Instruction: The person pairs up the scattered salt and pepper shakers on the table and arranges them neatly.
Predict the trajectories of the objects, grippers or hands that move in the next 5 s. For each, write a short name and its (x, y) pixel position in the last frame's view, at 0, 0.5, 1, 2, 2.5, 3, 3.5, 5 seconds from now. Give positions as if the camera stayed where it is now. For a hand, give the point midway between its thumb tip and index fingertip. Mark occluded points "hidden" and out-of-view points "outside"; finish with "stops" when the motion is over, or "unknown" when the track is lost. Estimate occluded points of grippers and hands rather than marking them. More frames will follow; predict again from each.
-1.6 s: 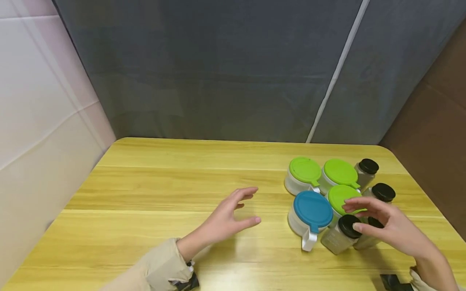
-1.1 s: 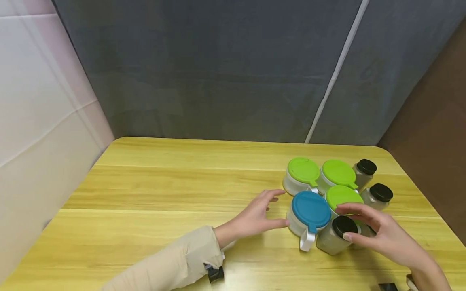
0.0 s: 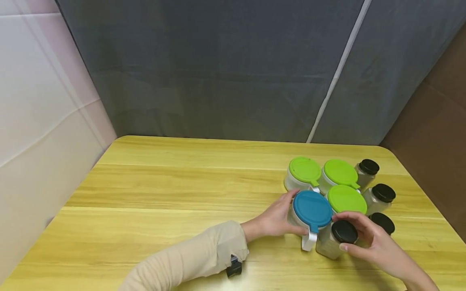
blue-lidded seasoning jar: (310, 214) (311, 214) (311, 215) (311, 215) (309, 216) (301, 219) (278, 214) (235, 207)
black-capped glass shaker: (336, 238) (337, 239) (336, 239) (336, 240) (336, 239) (332, 238) (328, 231) (290, 220)
left hand: (293, 208) (296, 208) (297, 205) (300, 207) (297, 209) (290, 211) (267, 206) (224, 199)
right hand: (328, 228) (327, 229) (326, 229) (326, 230) (325, 229) (322, 227) (318, 220) (279, 209)

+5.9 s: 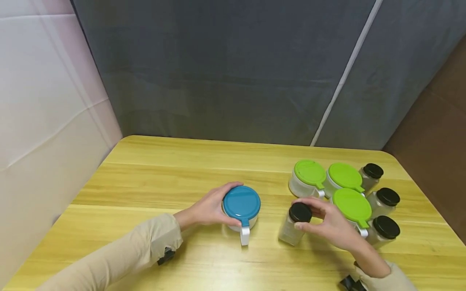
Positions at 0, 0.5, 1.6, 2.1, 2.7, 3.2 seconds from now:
blue-lidded seasoning jar: (242, 209) (237, 204) (209, 182) (207, 177) stops
black-capped glass shaker: (295, 223) (294, 220) (272, 195) (261, 185) (247, 175) (240, 174)
left hand: (233, 203) (228, 197) (200, 175) (198, 171) stops
right hand: (284, 211) (283, 208) (259, 186) (249, 175) (235, 165) (228, 165)

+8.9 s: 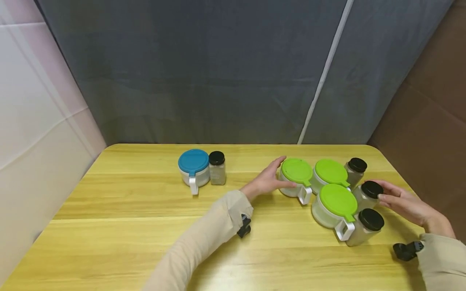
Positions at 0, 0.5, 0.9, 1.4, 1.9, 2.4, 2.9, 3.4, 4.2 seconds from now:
green-lidded seasoning jar: (296, 177) (295, 178) (297, 178) (296, 177) (296, 178) (295, 179) (293, 181) (283, 179) (260, 175)
black-capped glass shaker: (366, 196) (366, 196) (366, 195) (367, 195) (366, 195) (367, 194) (374, 191) (392, 183) (380, 158)
left hand: (280, 169) (281, 170) (284, 170) (285, 170) (284, 171) (285, 173) (283, 173) (272, 172) (250, 167)

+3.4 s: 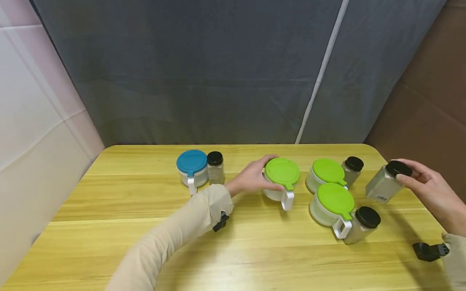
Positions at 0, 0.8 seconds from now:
green-lidded seasoning jar: (281, 179) (258, 175)
black-capped glass shaker: (388, 181) (376, 157)
left hand: (270, 172) (248, 167)
right hand: (381, 170) (372, 143)

